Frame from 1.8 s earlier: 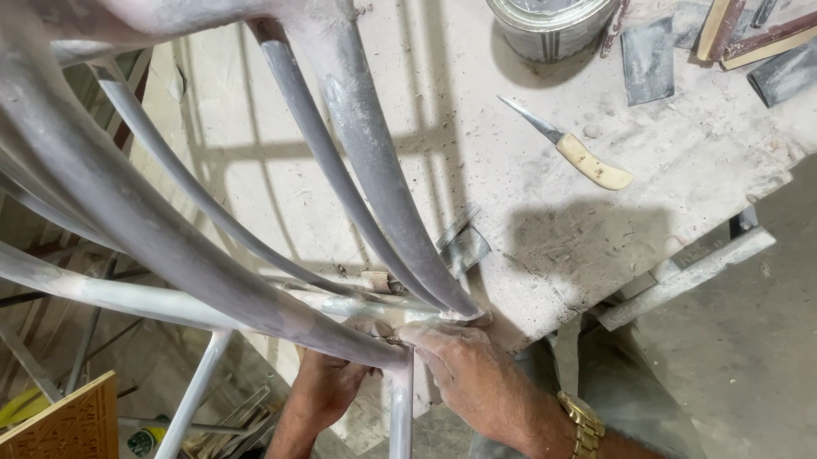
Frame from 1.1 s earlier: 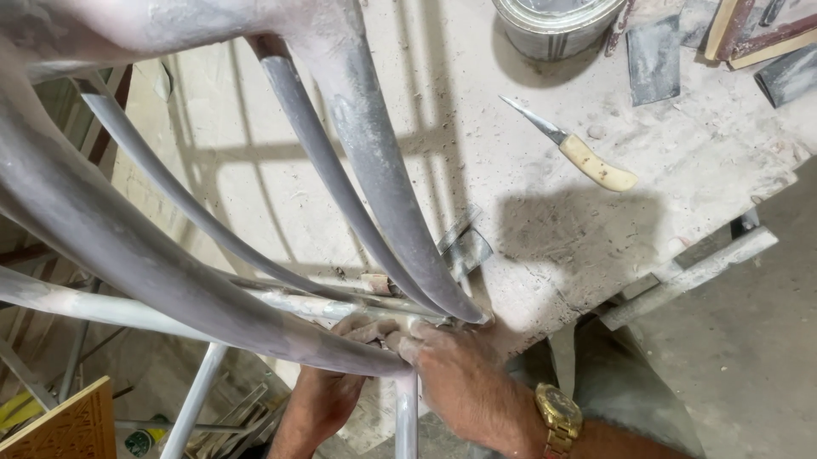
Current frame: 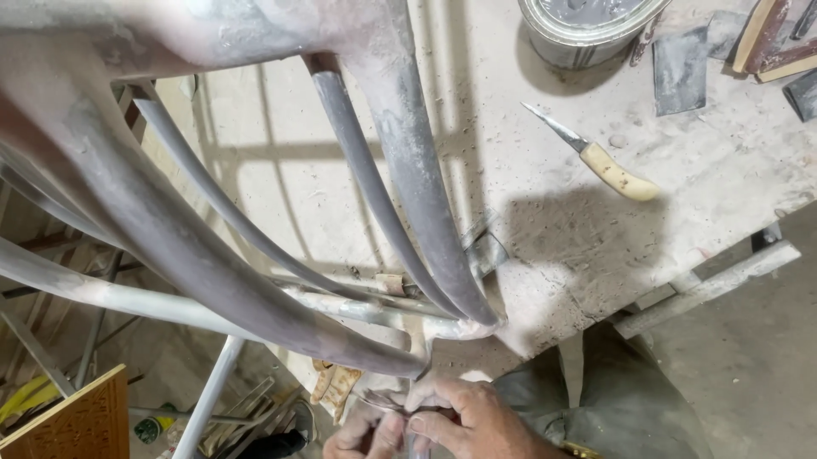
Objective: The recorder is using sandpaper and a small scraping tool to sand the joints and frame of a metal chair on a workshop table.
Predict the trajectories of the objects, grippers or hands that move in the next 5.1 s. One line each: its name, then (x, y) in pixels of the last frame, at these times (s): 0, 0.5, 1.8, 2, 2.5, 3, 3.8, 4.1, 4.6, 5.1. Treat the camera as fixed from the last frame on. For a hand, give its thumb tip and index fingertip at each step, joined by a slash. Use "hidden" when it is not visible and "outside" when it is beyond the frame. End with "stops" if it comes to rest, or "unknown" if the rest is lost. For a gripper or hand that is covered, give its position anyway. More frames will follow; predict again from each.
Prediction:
folded reddish-brown sandpaper: (387, 404) (393, 342) (412, 346) (408, 347) (411, 347) (411, 347) (418, 344) (420, 343) (427, 350) (413, 345)
left hand: (394, 413)/(397, 397) (407, 362)/(416, 337) (403, 354)/(411, 343) (403, 361)/(415, 347) (398, 376)/(391, 343) (380, 369)/(398, 344) (391, 375)/(406, 355) (393, 365)/(391, 321) (409, 373)/(421, 361) (413, 356)/(421, 340)
right hand: (418, 425)/(417, 413) (407, 303)/(401, 254) (412, 286)/(429, 250) (409, 288)/(428, 246) (417, 279)/(421, 251) (411, 283)/(417, 252) (422, 272)/(431, 249) (425, 275)/(432, 250) (417, 280)/(428, 248) (414, 282)/(429, 257)

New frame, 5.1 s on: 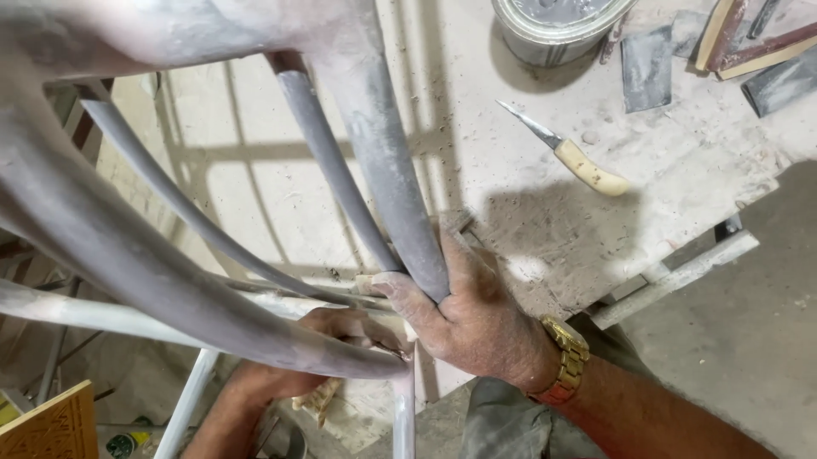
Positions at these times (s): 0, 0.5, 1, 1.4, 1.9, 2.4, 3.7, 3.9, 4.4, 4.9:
folded reddish-brown sandpaper: (391, 348) (402, 352) (403, 349) (405, 353) (405, 350) (394, 344) (400, 337) (401, 336) (405, 339) (391, 347)
left hand: (390, 359)/(399, 342) (403, 371)/(374, 371) (395, 370)/(388, 378) (390, 368)/(395, 355) (393, 371)/(387, 376) (383, 371)/(388, 357) (359, 361)/(363, 385) (376, 361)/(389, 374) (372, 364)/(380, 350) (370, 377)/(390, 355)
right hand: (387, 287)/(400, 261) (382, 287)/(390, 257) (384, 282)/(394, 263) (381, 284)/(386, 251) (385, 280)/(395, 254) (381, 279)/(389, 243) (386, 281)/(397, 259) (391, 274)/(407, 224) (388, 274)/(395, 254) (390, 282)/(396, 255)

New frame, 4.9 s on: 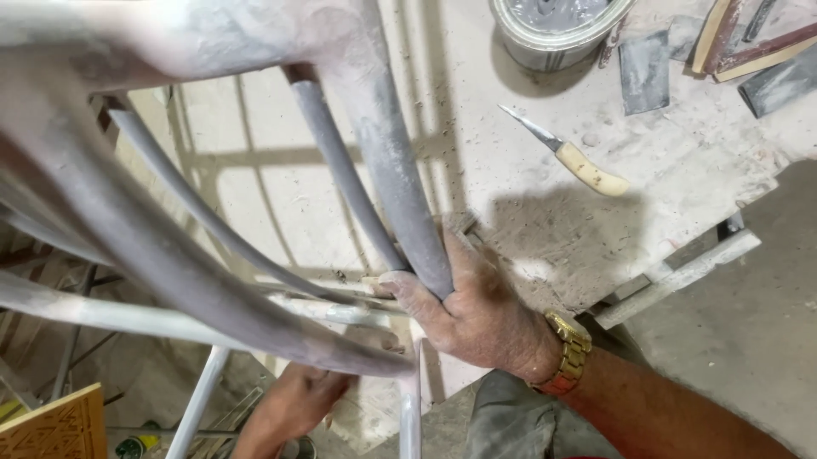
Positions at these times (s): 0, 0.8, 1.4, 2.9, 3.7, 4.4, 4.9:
folded reddish-brown sandpaper: (393, 348) (412, 346) (417, 344) (401, 342) (403, 339) (374, 380) (411, 341)
left hand: (372, 378)/(392, 356) (375, 368)/(367, 383) (391, 365)/(391, 371) (381, 361)/(399, 341) (373, 367)/(379, 382) (377, 375)/(389, 356) (385, 362)/(392, 332)

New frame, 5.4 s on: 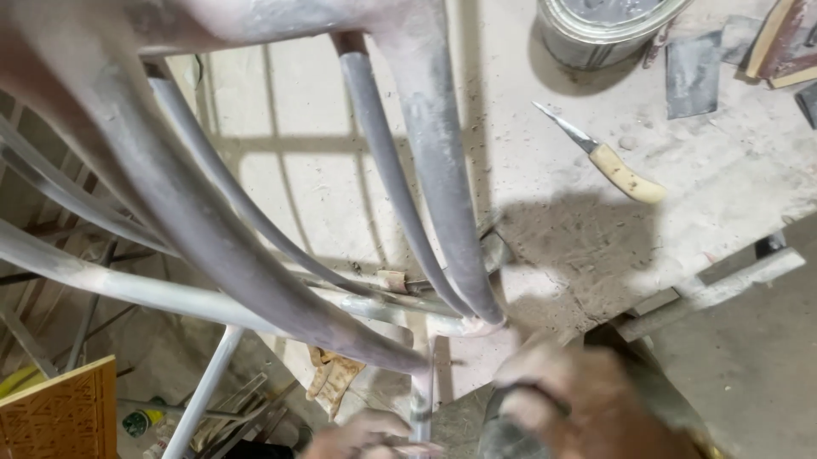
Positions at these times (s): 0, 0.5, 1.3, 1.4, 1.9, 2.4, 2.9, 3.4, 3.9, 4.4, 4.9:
folded reddish-brown sandpaper: (411, 449) (519, 456) (445, 360) (438, 359) (408, 359) (399, 346) (426, 344) (458, 355) (437, 356) (420, 355) (414, 340)
left hand: (406, 447)/(414, 442) (435, 450)/(406, 433) (424, 390)/(423, 368) (427, 392)/(416, 354) (398, 371)/(394, 337) (387, 340)/(394, 316) (388, 337)/(394, 309) (400, 375)/(419, 348) (387, 354)/(393, 345) (389, 343)/(386, 349) (385, 358)/(386, 341)
right hand: (516, 396)/(504, 402) outside/(539, 457) (460, 375)/(446, 349) (455, 373)/(439, 345) (430, 373)/(420, 385) (432, 370)/(447, 389) (456, 365)/(430, 336) (479, 372)/(453, 337) (463, 379)/(443, 350) (439, 372)/(437, 370) (433, 360)/(436, 382)

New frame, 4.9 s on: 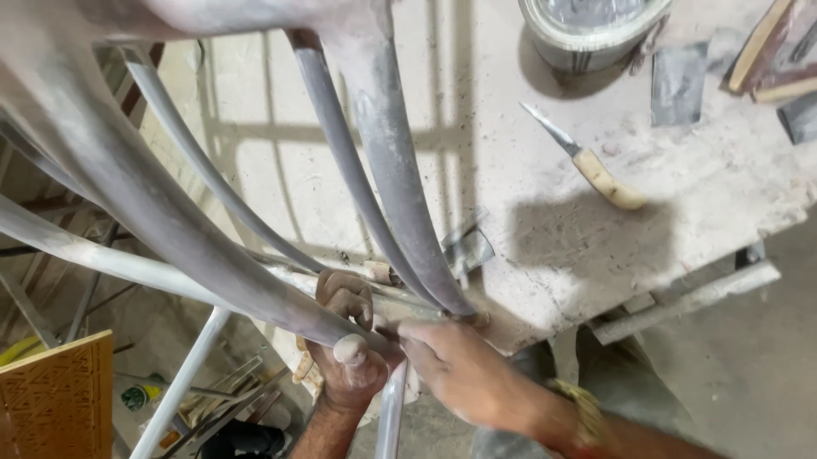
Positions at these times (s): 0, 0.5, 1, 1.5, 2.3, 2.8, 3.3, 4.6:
folded reddish-brown sandpaper: (391, 330) (426, 328) (415, 337) (447, 358) (409, 359) (399, 363) (465, 352) (416, 344)
left hand: (351, 341)/(359, 328) (371, 314)/(373, 320) (379, 317)/(361, 330) (371, 366)/(394, 350) (334, 363)/(367, 332) (358, 348)/(378, 323) (376, 382)/(404, 360) (358, 279)/(361, 285)
right hand: (408, 350)/(410, 372) (423, 348)/(409, 336) (425, 373)/(418, 368) (467, 368)/(446, 340) (430, 387)/(414, 348) (416, 391)/(406, 349) (487, 374)/(469, 349) (423, 371)/(422, 326)

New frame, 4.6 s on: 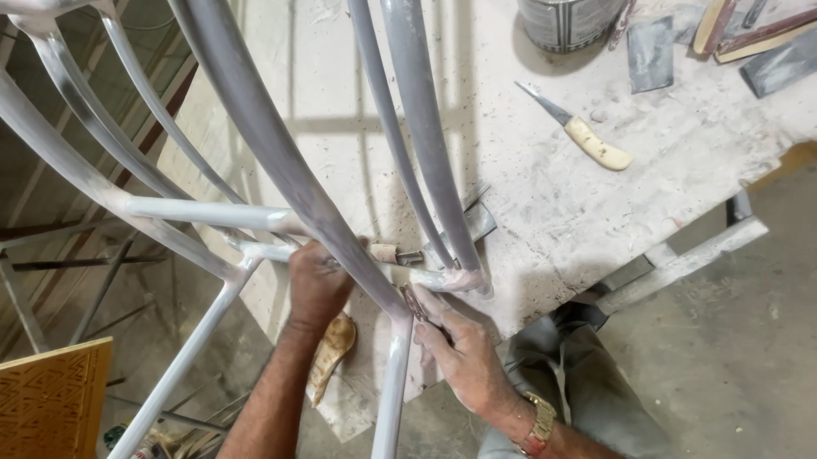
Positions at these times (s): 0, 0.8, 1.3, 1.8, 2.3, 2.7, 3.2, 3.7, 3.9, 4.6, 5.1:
folded reddish-brown sandpaper: (415, 303) (413, 289) (418, 299) (425, 325) (414, 296) (417, 314) (412, 305) (408, 284) (420, 333) (405, 287) (422, 333)
left hand: (362, 242)/(364, 252) (393, 227)/(369, 260) (389, 223)/(368, 246) (389, 220)/(366, 238) (388, 223)/(370, 251) (387, 224)/(364, 251) (387, 224)/(366, 254) (387, 225)/(364, 256) (387, 224)/(363, 256) (387, 224)/(363, 235) (388, 224)/(366, 253)
right hand: (421, 327)/(420, 289) (423, 315)/(422, 278) (430, 321)/(422, 284) (431, 339)/(424, 306) (426, 318)/(421, 280) (426, 338)/(419, 304) (420, 328)/(413, 290) (420, 306)/(418, 275) (423, 348)/(419, 308) (425, 308)/(415, 277) (427, 351)/(418, 311)

